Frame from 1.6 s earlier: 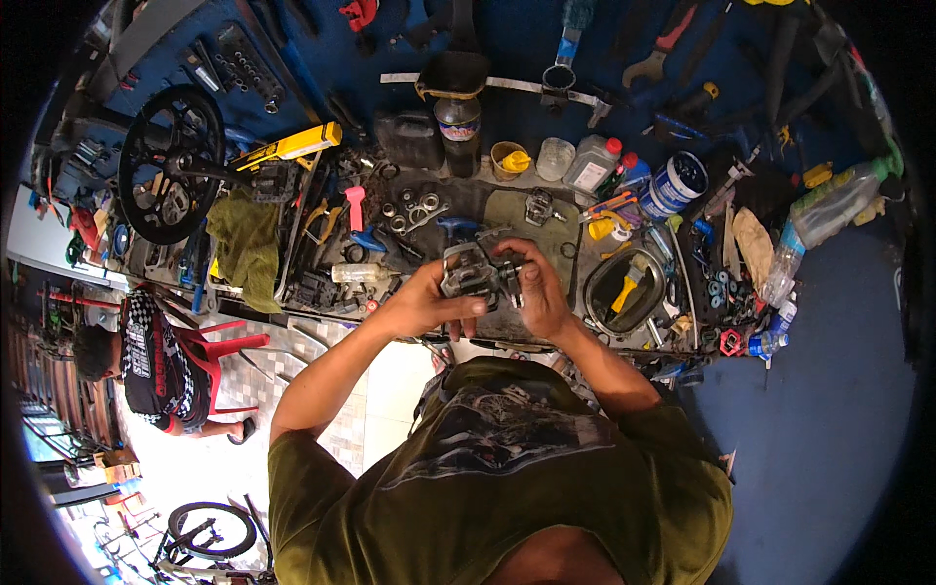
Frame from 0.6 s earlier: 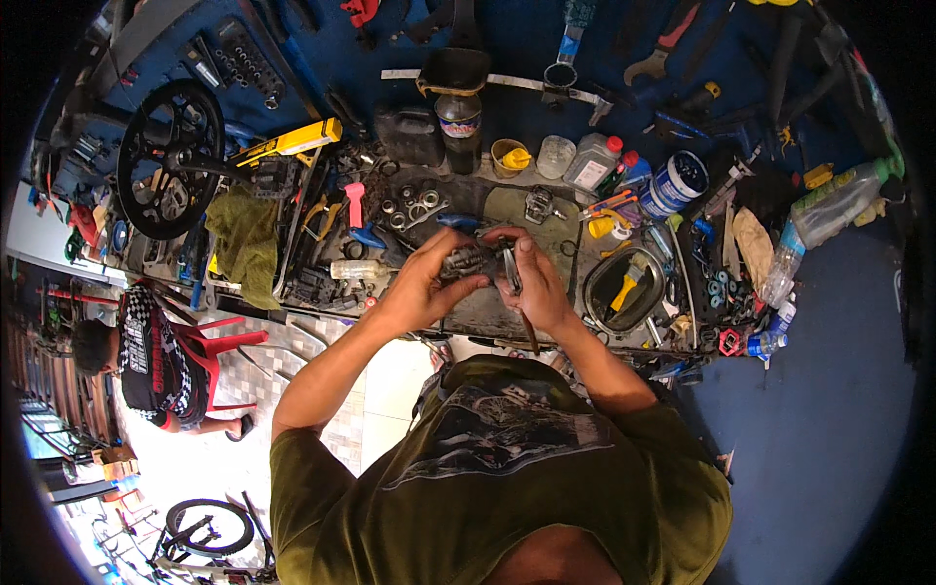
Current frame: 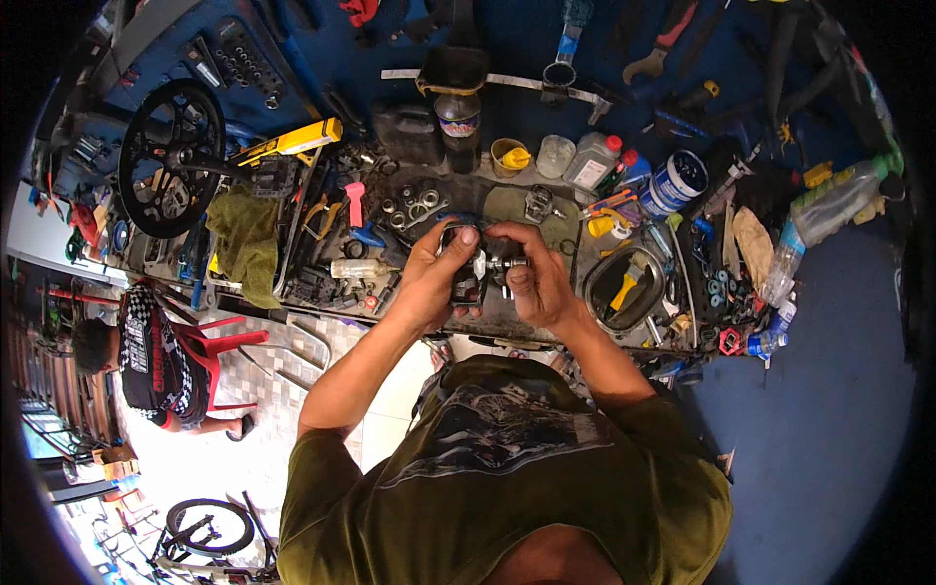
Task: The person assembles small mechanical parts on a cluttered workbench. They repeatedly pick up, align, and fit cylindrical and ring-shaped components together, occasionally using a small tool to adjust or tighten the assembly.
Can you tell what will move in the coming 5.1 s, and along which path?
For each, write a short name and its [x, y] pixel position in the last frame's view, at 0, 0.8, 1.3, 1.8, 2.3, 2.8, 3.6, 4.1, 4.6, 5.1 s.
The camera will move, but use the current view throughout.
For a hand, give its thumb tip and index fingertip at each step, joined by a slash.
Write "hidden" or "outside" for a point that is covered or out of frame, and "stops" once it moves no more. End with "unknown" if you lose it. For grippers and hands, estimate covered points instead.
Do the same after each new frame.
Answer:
adjustable wrench with brown handle: [510, 290] [506, 293] [506, 288] [521, 284] [519, 307] [516, 282] [519, 298] [521, 292] [511, 312] [514, 295]
left hand: [466, 233]/[477, 227] [468, 236]/[468, 238] [479, 243]/[465, 235] [456, 268]/[460, 213] [456, 269]/[474, 253] [481, 291]/[478, 246] [478, 281]/[477, 246] [463, 314]/[485, 265] [456, 278]/[470, 257] [478, 293]/[483, 264]
right hand: [512, 272]/[496, 229] [500, 271]/[492, 237] [506, 256]/[491, 236] [530, 221]/[492, 237] [516, 235]/[491, 261] [526, 251]/[501, 230] [531, 244]/[503, 238] [530, 267]/[508, 238] [519, 246]/[488, 263] [523, 277]/[500, 236]

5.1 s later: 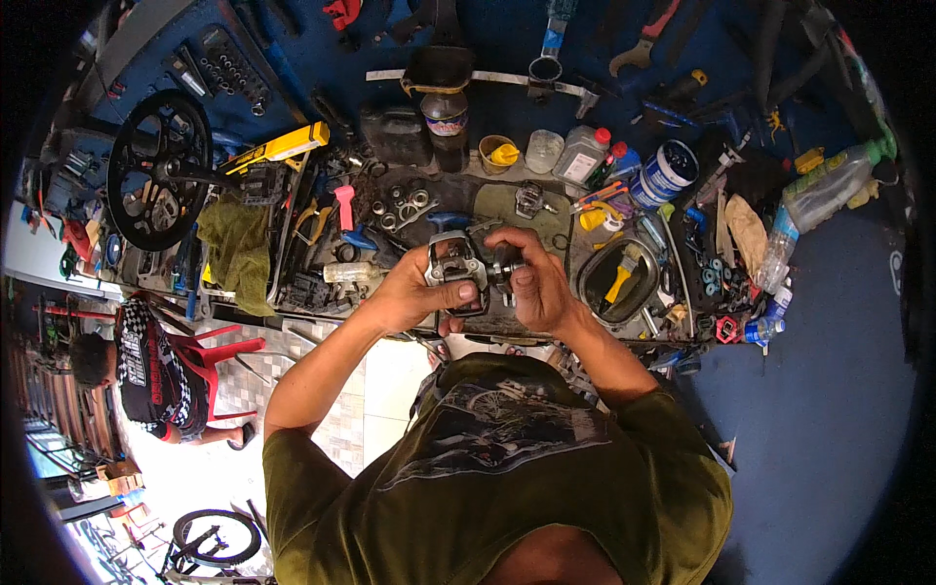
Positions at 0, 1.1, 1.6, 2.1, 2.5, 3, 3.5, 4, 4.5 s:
metal clipless bicycle pedal: [459, 272] [464, 273] [475, 277] [477, 255] [472, 238] [447, 255] [403, 288] [364, 336] [308, 356]
adjustable wrench with brown handle: [509, 292] [490, 277] [494, 278] [495, 273] [496, 290] [487, 291] [473, 319] [487, 205] [477, 223]
left hand: [472, 292]/[476, 262] [456, 217]/[481, 234] [481, 226]/[484, 246] [478, 217]/[471, 231] [483, 210]/[467, 218] [452, 218]/[449, 234] [384, 247]/[396, 254] [335, 313]/[353, 311] [292, 352]/[293, 345]
right hand: [517, 274]/[492, 234] [484, 286]/[483, 242] [483, 291]/[486, 248] [505, 250]/[498, 237] [515, 239]/[496, 249] [468, 261]/[473, 245] [459, 306]/[440, 272] [479, 194]/[472, 171] [335, 261]/[328, 237]

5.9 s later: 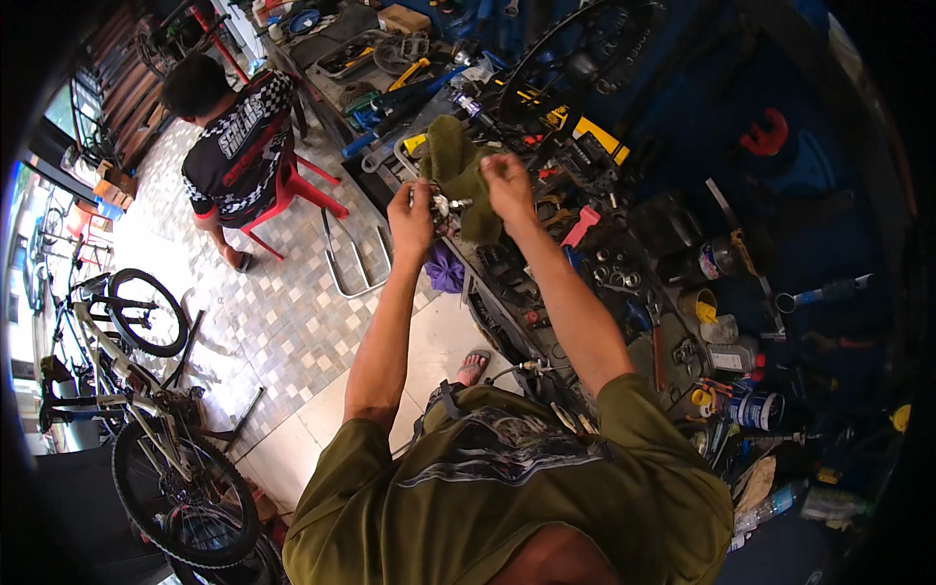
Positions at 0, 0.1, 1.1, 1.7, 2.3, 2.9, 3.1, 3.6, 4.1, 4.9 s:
metal clipless bicycle pedal: [437, 205] [423, 209] [415, 234] [439, 236] [458, 250] [465, 280] [468, 282] [490, 292] stops
left hand: [421, 179]/[429, 190] [410, 180]/[422, 193] [400, 209]/[423, 213] [409, 205]/[434, 212] [429, 209]/[440, 220] [474, 284]/[459, 249] [389, 270]/[479, 210] [499, 253]/[488, 249] [510, 271]/[484, 261] [513, 279]/[481, 263]
right hand: [477, 162]/[481, 164] [485, 157]/[488, 157] [472, 215]/[464, 200] [488, 255]/[469, 235] [514, 262]/[507, 227] [528, 283]/[526, 257] [539, 283]/[535, 271] [554, 298]/[549, 277] [556, 302]/[552, 282] [554, 303]/[545, 277]

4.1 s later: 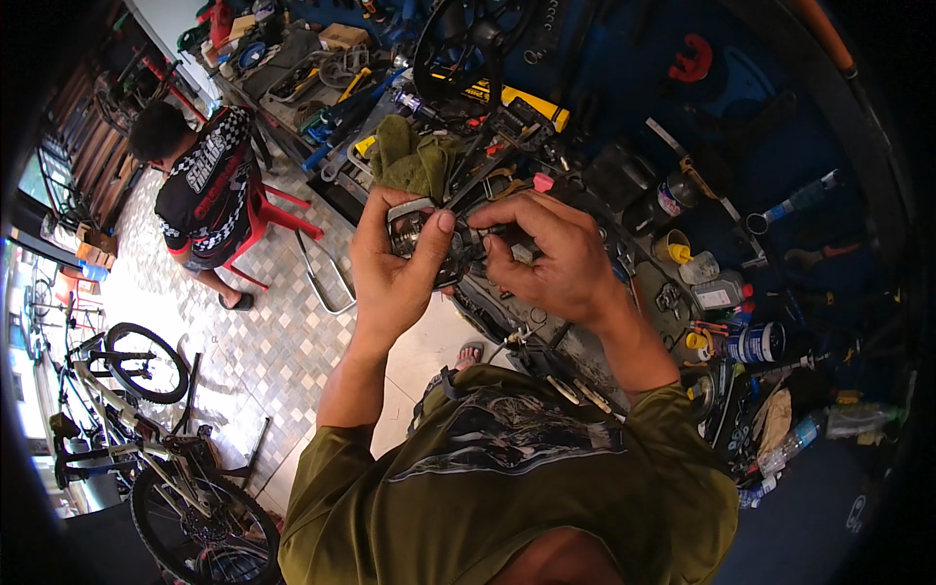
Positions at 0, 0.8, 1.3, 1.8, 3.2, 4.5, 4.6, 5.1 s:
left hand: [445, 215]/[423, 212] [450, 221]/[420, 213] [460, 239]/[427, 224] [442, 216]/[417, 210] [447, 206]/[424, 205] [472, 225]/[441, 216] [475, 230]/[441, 217] [465, 209]/[445, 202]
right hand: [498, 239]/[487, 217] [497, 240]/[481, 216] [498, 245]/[490, 226] [498, 254]/[483, 221] [506, 243]/[493, 218] [516, 251]/[504, 229] [515, 253]/[504, 233] [514, 236]/[504, 208]

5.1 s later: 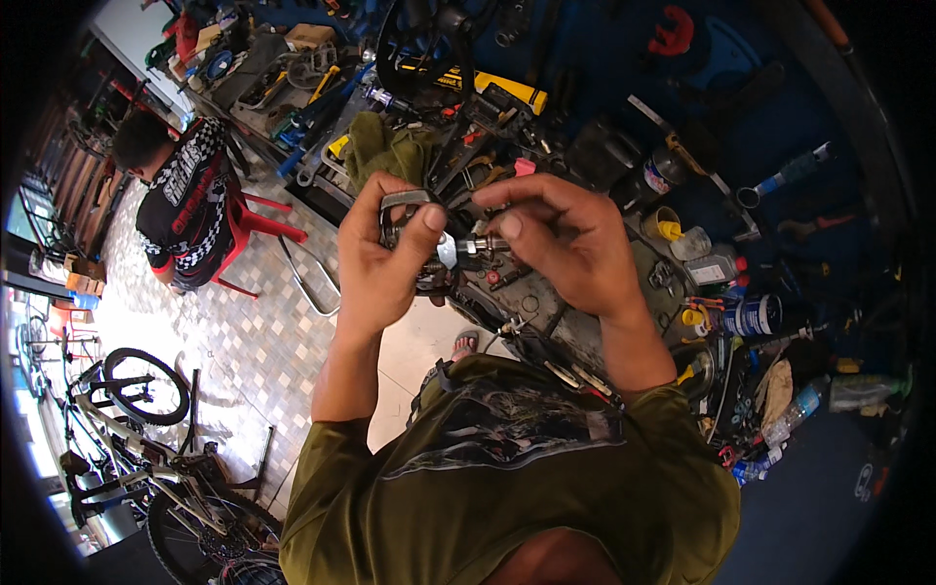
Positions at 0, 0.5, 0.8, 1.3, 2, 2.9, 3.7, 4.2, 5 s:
metal clipless bicycle pedal: [424, 243] [427, 249] [430, 256] [504, 275] [658, 321] [656, 337] [583, 339] [548, 306] [540, 249]
left hand: [443, 211]/[421, 205] [417, 189]/[450, 205] [417, 195]/[458, 217] [498, 223]/[506, 237] [675, 328]/[673, 312] [666, 348]/[668, 330] [595, 343]/[594, 326] [562, 281]/[555, 282] [558, 240]/[544, 230]
right hand: [497, 236]/[485, 206] [482, 252]/[467, 208] [476, 254]/[463, 212] [539, 287]/[543, 259] [666, 363]/[654, 369] [675, 354]/[660, 381] [616, 335]/[610, 368] [581, 316]/[591, 298] [614, 260]/[636, 236]

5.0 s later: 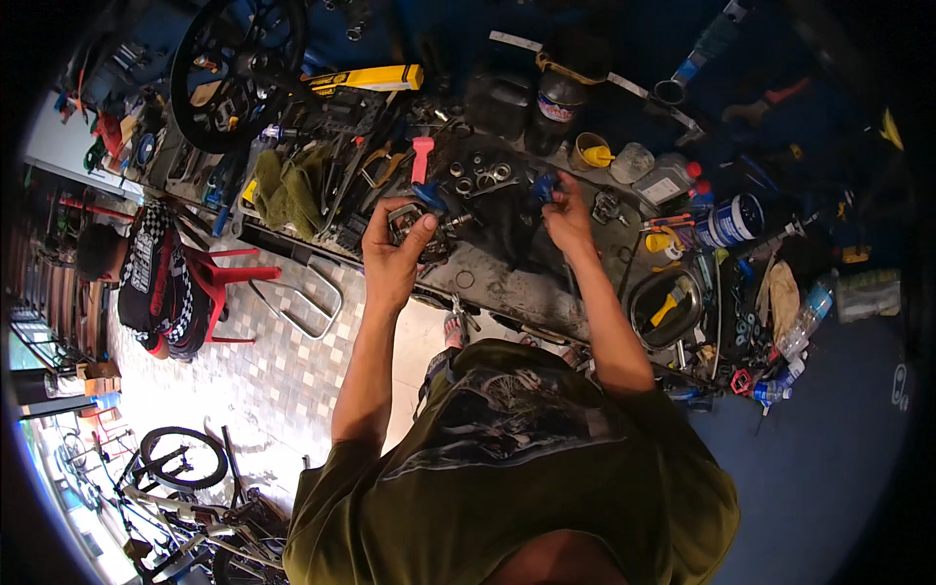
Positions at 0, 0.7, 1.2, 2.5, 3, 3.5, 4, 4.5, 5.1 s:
metal clipless bicycle pedal: [420, 233] [465, 225] [481, 252] [490, 244] [493, 226] [484, 232] [458, 228] [469, 230] [490, 258]
blue T-handle hex key: [547, 190] [590, 229] [594, 273] [578, 300] [596, 270] [593, 258] [524, 244] [521, 234] hidden
left hand: [434, 217]/[419, 211] [494, 224]/[469, 205] [506, 219]/[495, 213] [519, 214]/[511, 217] [518, 196]/[507, 198] [498, 197]/[497, 206] [441, 201]/[452, 203] [460, 211]/[460, 199] [488, 277]/[513, 259]
right hand: [543, 207]/[562, 175] [601, 221]/[582, 215] [587, 281]/[589, 256] [559, 303]/[564, 274] [584, 272]/[575, 246] [579, 260]/[572, 250] [531, 255]/[530, 213] [541, 204]/[549, 199] [539, 223]/[533, 262]

